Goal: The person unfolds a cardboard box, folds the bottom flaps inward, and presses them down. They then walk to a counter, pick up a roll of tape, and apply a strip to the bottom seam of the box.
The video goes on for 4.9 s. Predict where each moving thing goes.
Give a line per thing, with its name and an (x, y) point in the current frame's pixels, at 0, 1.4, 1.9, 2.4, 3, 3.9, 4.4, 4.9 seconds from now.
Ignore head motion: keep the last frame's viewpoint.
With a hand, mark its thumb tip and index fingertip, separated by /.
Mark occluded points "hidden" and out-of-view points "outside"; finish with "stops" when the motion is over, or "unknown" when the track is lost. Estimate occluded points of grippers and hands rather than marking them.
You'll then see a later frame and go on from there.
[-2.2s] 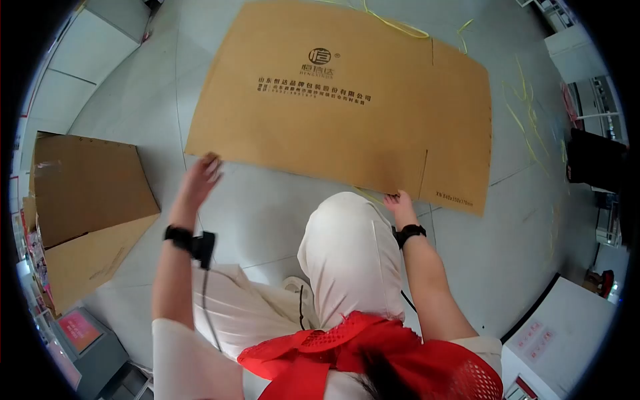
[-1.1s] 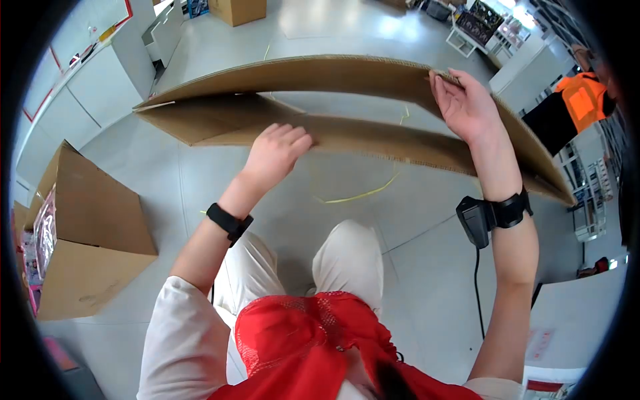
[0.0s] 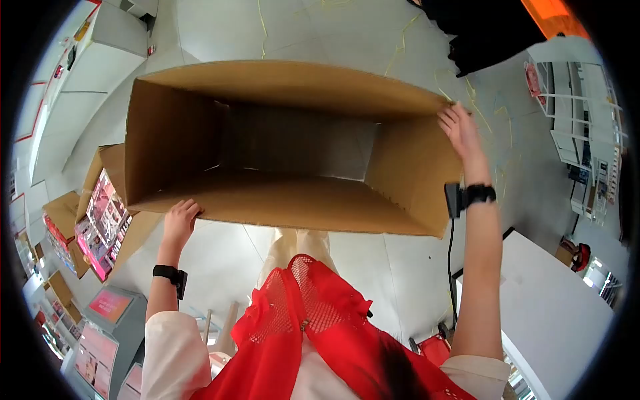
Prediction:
large brown cardboard box: (295, 148) (296, 165) (281, 165) (261, 166) (251, 160) (178, 134) (235, 127) (261, 145)
left hand: (194, 217)/(197, 215) (382, 119)/(370, 110) (335, 261)/(342, 246) (337, 279)/(332, 275) (152, 181)/(148, 164) (123, 157)/(120, 128) (189, 184)/(197, 171) (165, 188)/(176, 180)
right hand: (459, 104)/(447, 105) (370, 219)/(371, 214) (379, 204)/(387, 193) (316, 205)/(346, 190) (327, 197)/(337, 183) (228, 90)/(223, 64) (233, 59)/(240, 45) (383, 173)/(394, 160)

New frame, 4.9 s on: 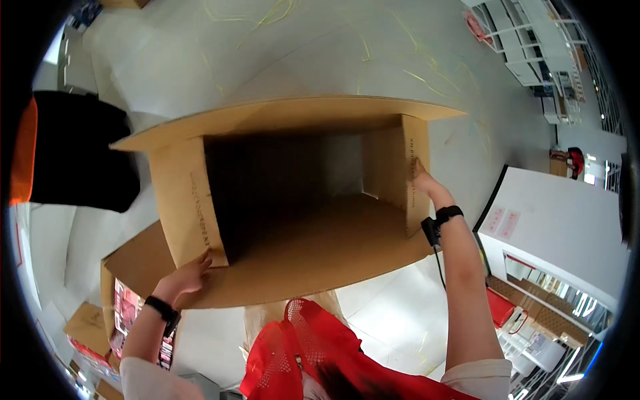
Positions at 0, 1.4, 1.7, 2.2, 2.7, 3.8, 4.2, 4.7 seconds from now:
large brown cardboard box: (295, 195) (319, 212) (313, 214) (304, 207) (317, 192) (282, 185) (255, 208) (246, 203)
left hand: (207, 278)/(214, 265) (207, 233)/(224, 208) (200, 227)/(220, 204) (201, 216)/(220, 200) (208, 219)/(220, 207) (250, 230)/(226, 198) (248, 240)/(215, 206) (219, 241)/(184, 228)
right hand: (412, 176)/(415, 159) (416, 165)/(399, 144) (401, 180)/(391, 167) (376, 252)/(370, 231) (350, 199)/(348, 173) (332, 164)/(337, 140) (337, 170)/(341, 149) (335, 165)/(335, 146)

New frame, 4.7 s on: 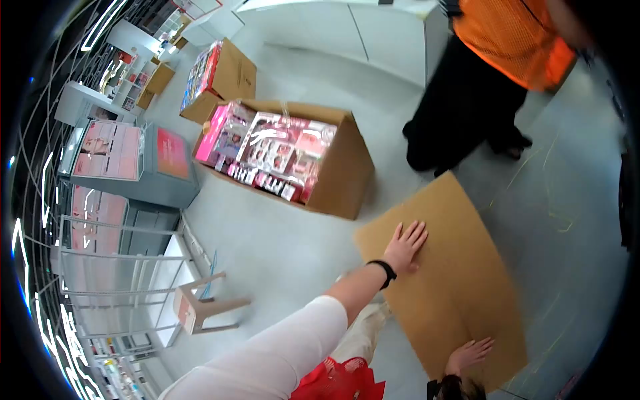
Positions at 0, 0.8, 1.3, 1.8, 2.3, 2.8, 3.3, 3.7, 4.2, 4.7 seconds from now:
large brown cardboard box: (448, 285) (432, 287) (438, 282) (442, 278) (459, 209) (519, 185) (519, 195) (525, 170) (529, 141) (531, 115)
left hand: (416, 268)/(427, 232) (364, 276)/(380, 251) (365, 297)/(368, 272) (225, 361)/(227, 356) (278, 395)/(282, 391) (261, 340)/(265, 336) (323, 142)/(326, 144) (328, 132)/(328, 138) (333, 29)/(334, 33) (358, 24)/(359, 31)
right hand: (476, 342)/(491, 337) (440, 325)/(469, 332) (445, 342)/(476, 328) (442, 343)/(456, 334) (440, 290)/(449, 287) (500, 222)/(509, 223) (518, 212)/(523, 215) unknown

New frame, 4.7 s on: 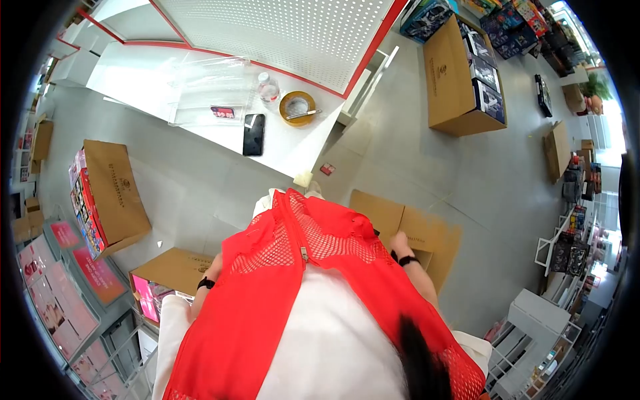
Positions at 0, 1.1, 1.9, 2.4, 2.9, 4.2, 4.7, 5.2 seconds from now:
large brown cardboard box: (410, 240) (390, 249) (390, 249) (390, 249) (390, 249) (384, 265) (384, 268) (392, 293)
roll of yellow packing tape: (297, 108) (297, 108) (301, 141) (329, 228) (365, 367) (348, 361) (374, 341) (363, 340)
slim silver utility knife: (302, 114) (313, 137) (290, 143) stops
left hand: (233, 253)/(235, 251) (275, 144)/(281, 138) (294, 161)/(296, 152) (288, 229)/(308, 228) (348, 363)/(369, 355) (371, 269)/(389, 279) (370, 266)/(385, 275) (357, 303)/(367, 312)
right hand: (388, 235)/(392, 234) (322, 144)/(324, 143) (308, 139)/(317, 130) (406, 250)/(400, 248) (385, 382)/(377, 381) (323, 396)/(325, 392) (357, 366)/(359, 361) (349, 363)/(350, 358)

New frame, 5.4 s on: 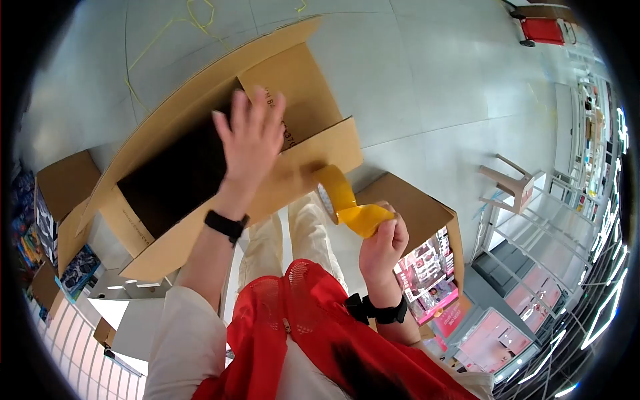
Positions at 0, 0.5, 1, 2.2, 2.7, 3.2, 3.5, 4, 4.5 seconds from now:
large brown cardboard box: (215, 155) (247, 158) (256, 162) (196, 155) stops
roll of yellow packing tape: (334, 194) (376, 200) (392, 191) (494, 223) outside outside outside outside (191, 394)
slim silver utility knife: (217, 329) (217, 329) (217, 329) (217, 329) (217, 329) (217, 329) (217, 329) (220, 330) (175, 343)
left hand: (278, 125)/(275, 93) (307, 192)/(290, 139) (299, 184)/(306, 145) (473, 292)/(503, 273) outside outside outside outside outside/(202, 399)
right hand: (387, 216)/(371, 222) (400, 218)/(386, 213) (399, 202)/(386, 203) (506, 291)/(491, 290) outside outside (189, 389)/(191, 385) (217, 333)/(212, 333) (179, 352)/(185, 353)

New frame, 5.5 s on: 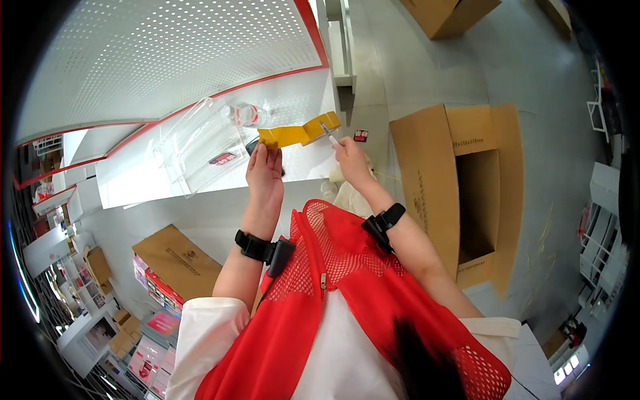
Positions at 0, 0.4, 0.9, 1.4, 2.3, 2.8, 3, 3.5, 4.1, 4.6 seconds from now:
roll of yellow packing tape: (320, 127) (334, 126) (329, 120) (316, 115) (299, 132) (303, 125) stops
slim silver utility knife: (330, 135) (339, 131) (348, 115) (311, 118) (307, 153) (309, 143) (303, 135) (306, 148) (310, 142) (327, 116)
left hand: (260, 146)/(263, 141) (280, 125)/(281, 122) (266, 131)/(269, 126) (262, 181)/(266, 178) (261, 186)/(266, 179) (261, 188)/(265, 182) (252, 186)/(256, 179) (258, 194)/(261, 187) (257, 187)/(261, 181) (262, 196)/(264, 188)
right hand: (336, 145)/(337, 146) (344, 143)/(345, 147) (343, 115)/(333, 112) (306, 129)/(303, 130) (313, 157)/(314, 154) (316, 141)/(317, 140) (309, 136)/(312, 137) (311, 144)/(312, 145) (314, 135)/(317, 138) (313, 126)/(324, 120)

